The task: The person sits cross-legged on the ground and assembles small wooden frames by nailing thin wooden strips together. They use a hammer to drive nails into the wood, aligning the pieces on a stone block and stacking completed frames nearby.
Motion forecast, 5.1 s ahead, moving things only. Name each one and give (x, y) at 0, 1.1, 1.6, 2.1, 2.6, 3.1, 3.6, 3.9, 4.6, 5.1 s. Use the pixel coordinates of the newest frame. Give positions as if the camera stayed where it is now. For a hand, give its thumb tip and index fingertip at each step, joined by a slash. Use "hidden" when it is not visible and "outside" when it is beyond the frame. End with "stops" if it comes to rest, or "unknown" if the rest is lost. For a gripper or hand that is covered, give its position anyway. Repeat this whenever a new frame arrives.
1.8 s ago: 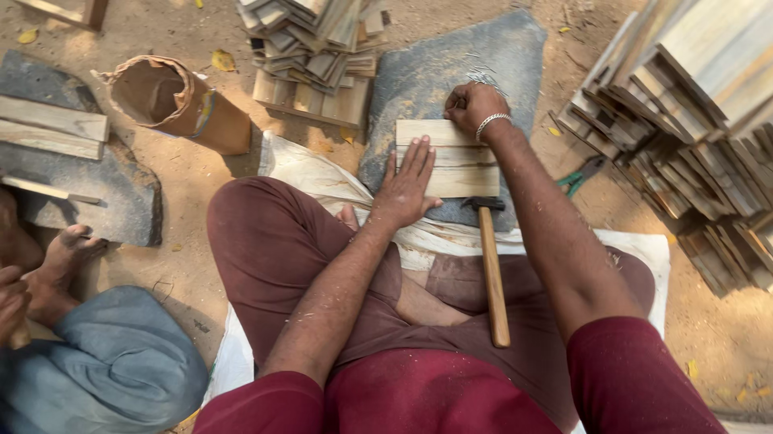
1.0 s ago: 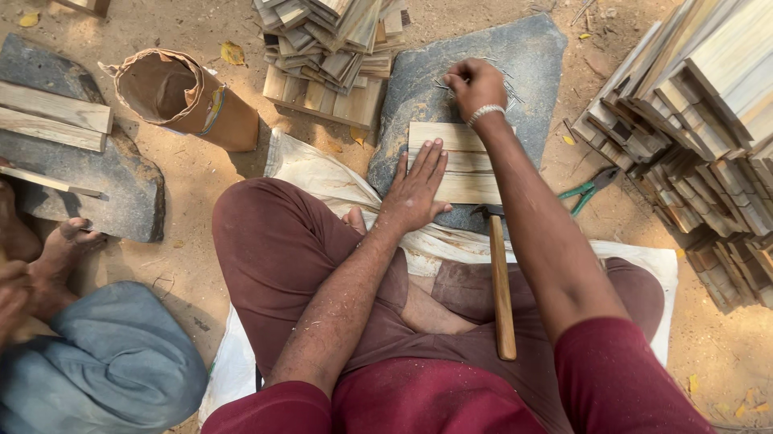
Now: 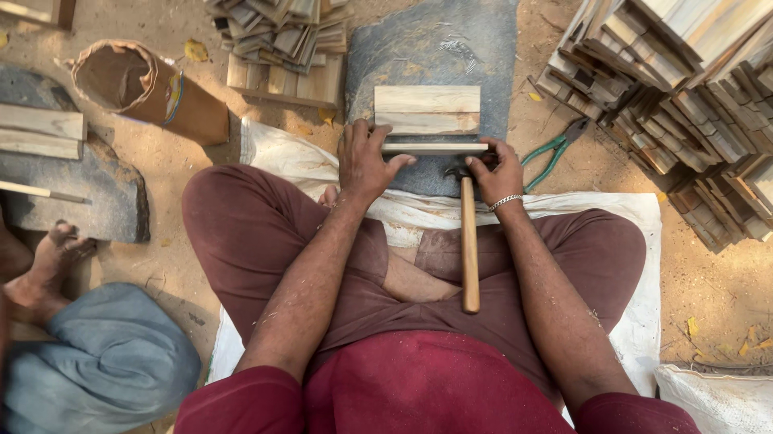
claw hammer with wooden handle: (469, 231) (477, 238) (510, 219) (495, 208) (491, 203) (487, 200) (493, 184) (476, 183) (493, 176) (472, 180)
left hand: (407, 158)/(389, 134) (433, 45)/(439, 44) (400, 56)/(413, 42) (422, 118)/(429, 107) (435, 135)/(435, 135) (433, 138)/(432, 138) stops
right hand: (469, 162)/(481, 142) (455, 218)/(473, 177) (496, 217)/(495, 196) (482, 207)/(478, 193) (474, 205)/(478, 199) (472, 200)/(477, 193) (477, 196)/(492, 173) (464, 201)/(480, 178) (474, 194)/(483, 196) (467, 200)/(483, 203)

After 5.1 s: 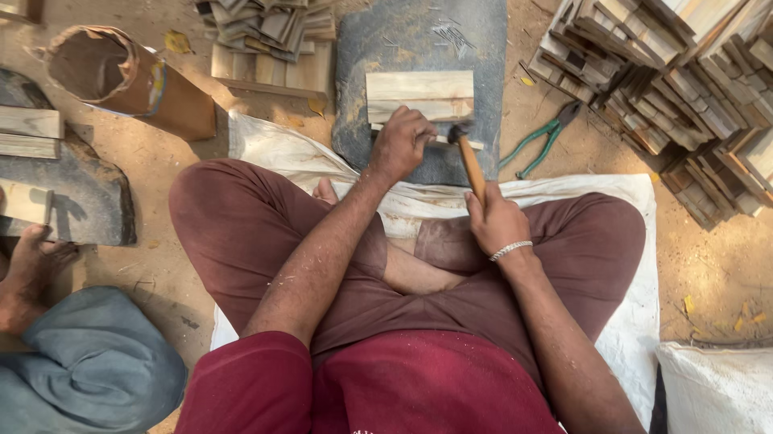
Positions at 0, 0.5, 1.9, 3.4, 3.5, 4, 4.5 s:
claw hammer with wooden handle: (473, 172) (526, 180) (469, 158) (481, 131) (483, 129) (491, 120) (479, 94)
pale wooden strip: (435, 137) (437, 130) (433, 130) (426, 151) stops
left hand: (431, 133)/(432, 132) (418, 138)/(427, 130) (418, 140)/(425, 129) (396, 141)/(380, 116) (396, 140)/(380, 116) (407, 145)/(395, 114) (418, 157)/(418, 126)
right hand: (469, 194)/(485, 197) (500, 197)/(506, 186) (465, 187)/(482, 191) (464, 149)/(484, 133) (463, 148)/(484, 134) (471, 141)/(490, 135) (504, 109)/(507, 98)

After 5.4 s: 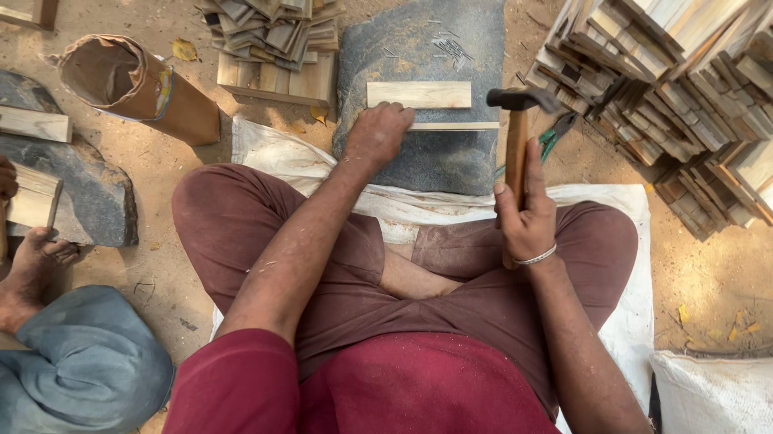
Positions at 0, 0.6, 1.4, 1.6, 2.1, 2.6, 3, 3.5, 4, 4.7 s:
claw hammer with wooden handle: (516, 163) (526, 163) (512, 186) (525, 185) (550, 185) (498, 194) (524, 195) (546, 181) (486, 182) (484, 178)
pale wooden strip: (440, 130) (438, 129) (442, 119) (450, 137) (468, 146) (434, 162) (433, 192) (439, 151) (435, 140) (434, 141)
wooden strip with brown stain: (440, 125) (441, 117) (445, 104) (441, 112) (447, 124) (442, 150) (439, 167) (438, 159) hidden hidden
left hand: (401, 127)/(404, 122) (397, 123)/(411, 116) (404, 110)/(416, 100) (431, 124)/(431, 116) (439, 133)/(436, 127) (396, 155)/(404, 151) (408, 209)/(422, 152) (411, 151)/(416, 146) (429, 139)/(417, 127) (436, 51)/(435, 41)
right hand: (497, 185)/(535, 141) (496, 185)/(515, 147) (498, 198)/(533, 158) (502, 208)/(547, 166) (520, 218)/(571, 172) (486, 217)/(515, 169) (504, 208)/(545, 171) (518, 215)/(569, 177) (477, 207)/(500, 162) (476, 211)/(499, 166)

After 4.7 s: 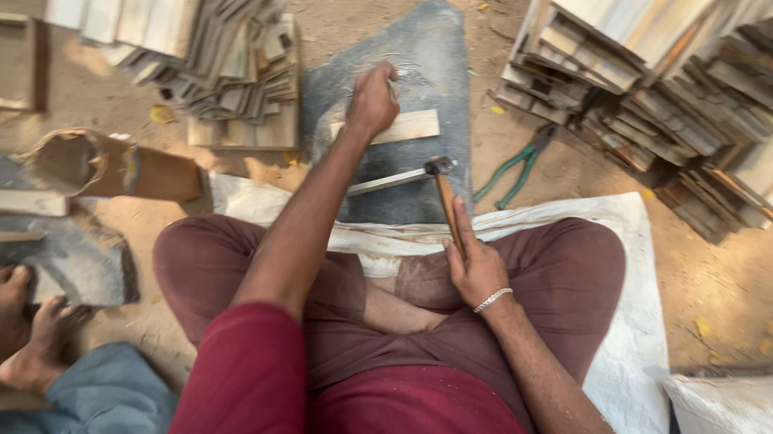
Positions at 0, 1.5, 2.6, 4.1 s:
claw hammer with wooden handle: (449, 211) (440, 219) (441, 213) (460, 181)
pale wooden strip: (396, 180) (396, 185) (394, 180) (397, 208)
left hand: (393, 89)/(392, 79) (395, 179)/(396, 178) (394, 180)/(387, 155) (390, 179)/(387, 139)
right hand: (446, 244)/(462, 199) (445, 252)/(456, 205) (446, 247)/(456, 208) (438, 197)/(452, 189)

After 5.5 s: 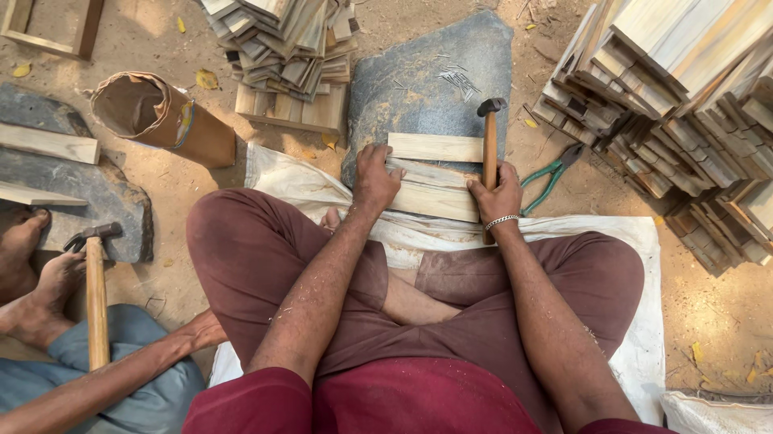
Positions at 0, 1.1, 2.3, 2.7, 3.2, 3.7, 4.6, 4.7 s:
claw hammer with wooden handle: (490, 160) (485, 127) (485, 168) (480, 178) (508, 176) (488, 159) (477, 160) (478, 159)
plain pale wooden strip: (437, 148) (435, 149) (434, 144) (412, 123) (427, 112) (421, 153) stops
left hand: (403, 170)/(390, 149) (415, 211)/(426, 159) (393, 170)/(380, 127) (418, 132)/(397, 110) (419, 147)/(415, 121) (413, 197)/(387, 162) (401, 175)/(384, 156) (401, 176)/(384, 157)
right hand: (470, 179)/(491, 162) (504, 147)/(507, 135) (465, 181)/(474, 167) (457, 194)/(467, 185) (480, 183)/(492, 178) (464, 174)/(478, 151) (456, 180)/(475, 164) (456, 180)/(476, 163)

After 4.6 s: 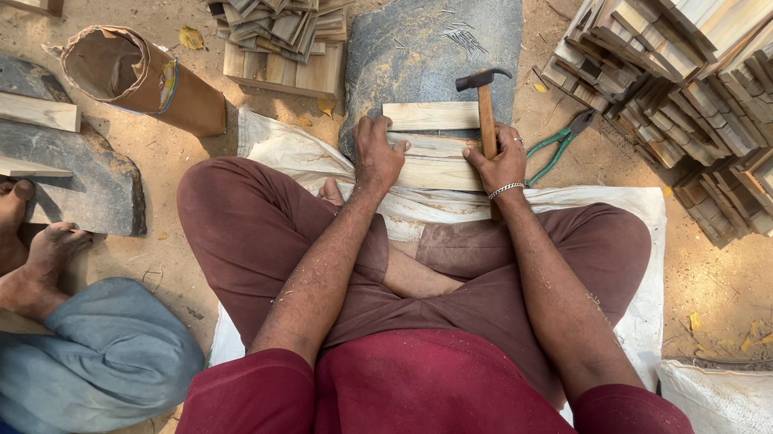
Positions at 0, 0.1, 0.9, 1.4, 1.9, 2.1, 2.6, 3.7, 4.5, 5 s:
claw hammer with wooden handle: (487, 130) (488, 130) (518, 70) (510, 35) (530, 135) (543, 151) (691, 242) (534, 203) (533, 231) (533, 231)
pale wooden strip: (435, 172) (435, 174) (438, 171) (439, 168) (445, 174) (448, 164) (456, 166) (452, 167) (488, 139) hidden
wooden strip with brown stain: (435, 147) (435, 148) (439, 146) (442, 142) (450, 149) (453, 154) (461, 160) (454, 160) (492, 123) hidden
plain pale wooden strip: (432, 116) (433, 117) (433, 113) (437, 110) (455, 117) (458, 140) (465, 152) (458, 153) (494, 108) hidden
left hand: (407, 146)/(389, 124) (407, 146)/(390, 126) (432, 190)/(430, 130) (426, 187)/(430, 131) (427, 130)/(394, 76) (410, 156)/(419, 136) (408, 161)/(419, 155) (422, 160)/(428, 152) (491, 117)/(480, 109) (593, 48)/(588, 26)
right hand: (464, 152)/(485, 135) (464, 151)/(485, 133) (505, 93)/(518, 95) (519, 67)/(523, 63) (503, 133)/(511, 131) (517, 152)/(526, 151) (657, 226)/(697, 196) (518, 222)/(528, 220) (524, 253)/(523, 245) (521, 242)/(518, 233)

